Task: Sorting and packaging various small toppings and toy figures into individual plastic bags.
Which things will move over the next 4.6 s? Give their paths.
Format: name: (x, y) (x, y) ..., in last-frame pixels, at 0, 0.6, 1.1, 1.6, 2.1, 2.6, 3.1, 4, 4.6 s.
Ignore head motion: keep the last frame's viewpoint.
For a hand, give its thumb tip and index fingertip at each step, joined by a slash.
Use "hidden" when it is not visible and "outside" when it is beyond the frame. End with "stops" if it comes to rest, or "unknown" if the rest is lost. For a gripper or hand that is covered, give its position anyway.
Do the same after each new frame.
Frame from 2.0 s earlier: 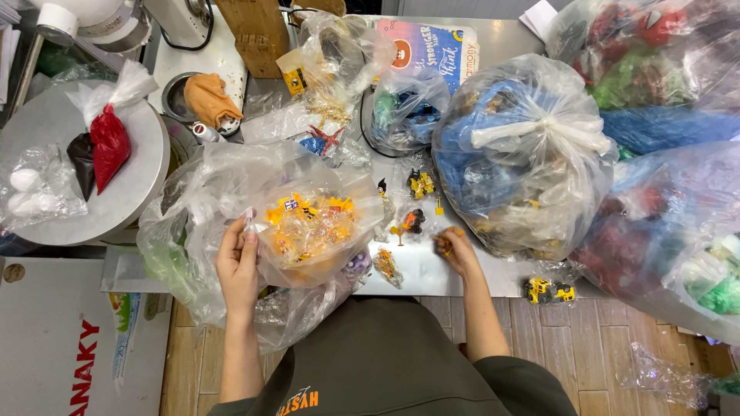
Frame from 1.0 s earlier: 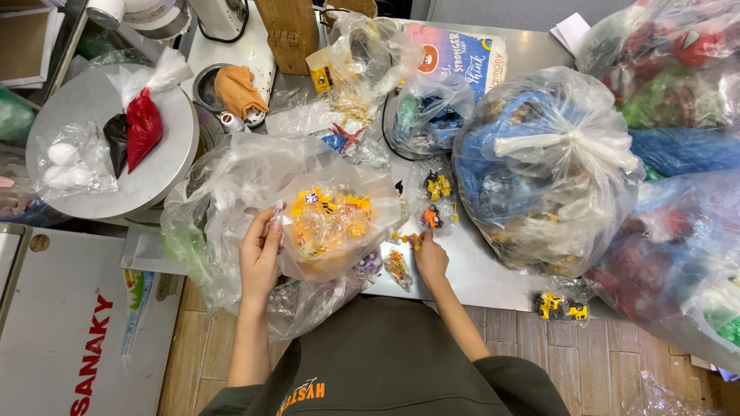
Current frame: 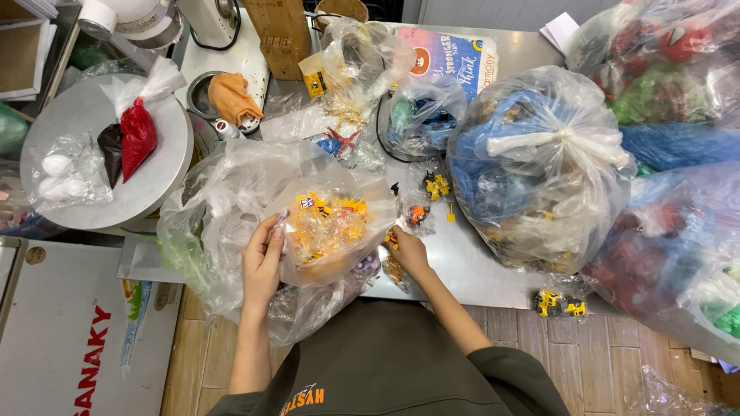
clear bag of yellow-orange toppers: (331, 229) (329, 229) (322, 231) (324, 230) (324, 228) (319, 233) (342, 237) (452, 281) (463, 286)
small yellow toy shovel: (451, 215) (446, 214) (368, 206) hidden hidden hidden hidden hidden hidden
small packet of orange pieces: (394, 270) (394, 270) (394, 270) (394, 270) (393, 266) (355, 202) hidden hidden hidden
left hand: (280, 234)/(282, 217) (276, 230)/(278, 213) (272, 229)/(269, 209) (272, 231)/(269, 209) (261, 227)/(257, 204) (259, 231)/(255, 209) (277, 244)/(271, 216) (476, 297)/(482, 282) (469, 274)/(474, 261)
right hand: (386, 241)/(393, 231) (444, 212)/(457, 213) (366, 197)/(360, 194) (377, 202)/(363, 174) (396, 281)/(407, 258) (368, 213)/(367, 195) (414, 212)/(413, 208) (501, 282)/(497, 277) (464, 280)/(491, 240)

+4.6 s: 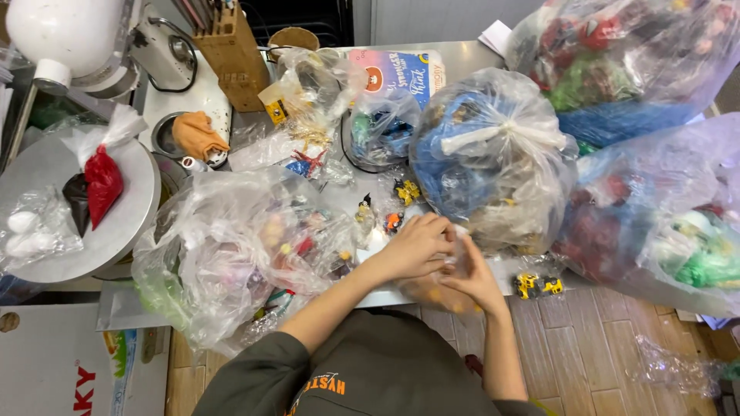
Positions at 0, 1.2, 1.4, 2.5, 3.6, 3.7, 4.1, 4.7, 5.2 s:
clear bag of yellow-orange toppers: (443, 281) (391, 278) (384, 260) (384, 285) (302, 325) (224, 337) (34, 402) outside outside
left hand: (446, 268)/(448, 255) (386, 247)/(385, 249) (357, 222)/(349, 228) (398, 266)/(398, 257) (274, 329)/(268, 322) (215, 363)/(169, 338) outside/(62, 396) outside outside
right hand: (444, 275)/(462, 233) (408, 274)/(424, 273) (420, 285)/(432, 289) (407, 292)/(418, 271) (300, 271)/(296, 269) (227, 301)/(225, 300) outside (118, 373)/(102, 355) (97, 406)/(89, 390)

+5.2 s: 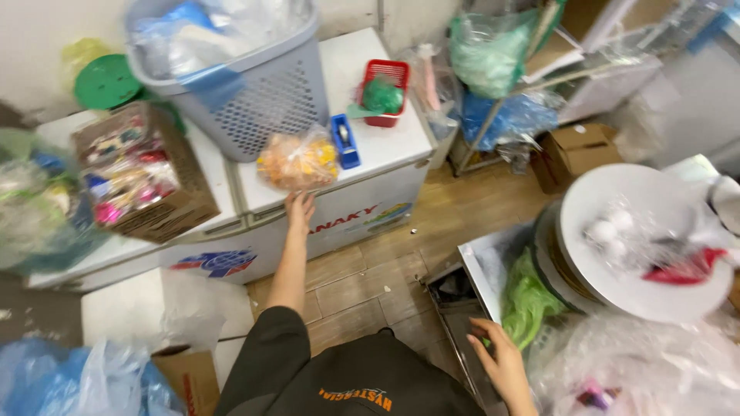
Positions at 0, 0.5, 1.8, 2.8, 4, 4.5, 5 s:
translucent bag of purple and pink figures: (630, 376) (630, 376) outside outside outside stops
left hand: (303, 191)/(292, 190) (487, 299)/(495, 295) outside outside outside outside outside
right hand: (472, 338)/(476, 320) (563, 376)/(568, 369) outside outside outside outside outside

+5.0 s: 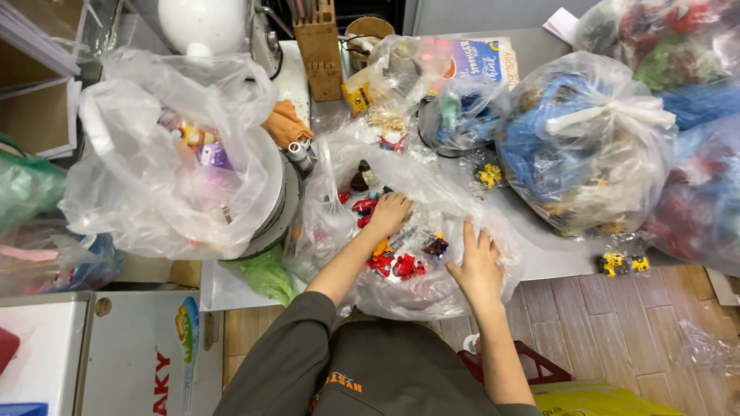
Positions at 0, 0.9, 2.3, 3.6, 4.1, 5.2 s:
large translucent bag of red figures: (399, 231) (411, 218) stops
orange toy figure with blue base: hidden (354, 272) outside outside outside outside
empty clear plastic bag: hidden hidden hidden outside outside (352, 396)
left hand: (408, 214)/(408, 204) (340, 314)/(299, 296) outside unknown
right hand: (448, 267)/(470, 217) (361, 258)/(332, 258) outside outside outside (431, 415)/(415, 412)

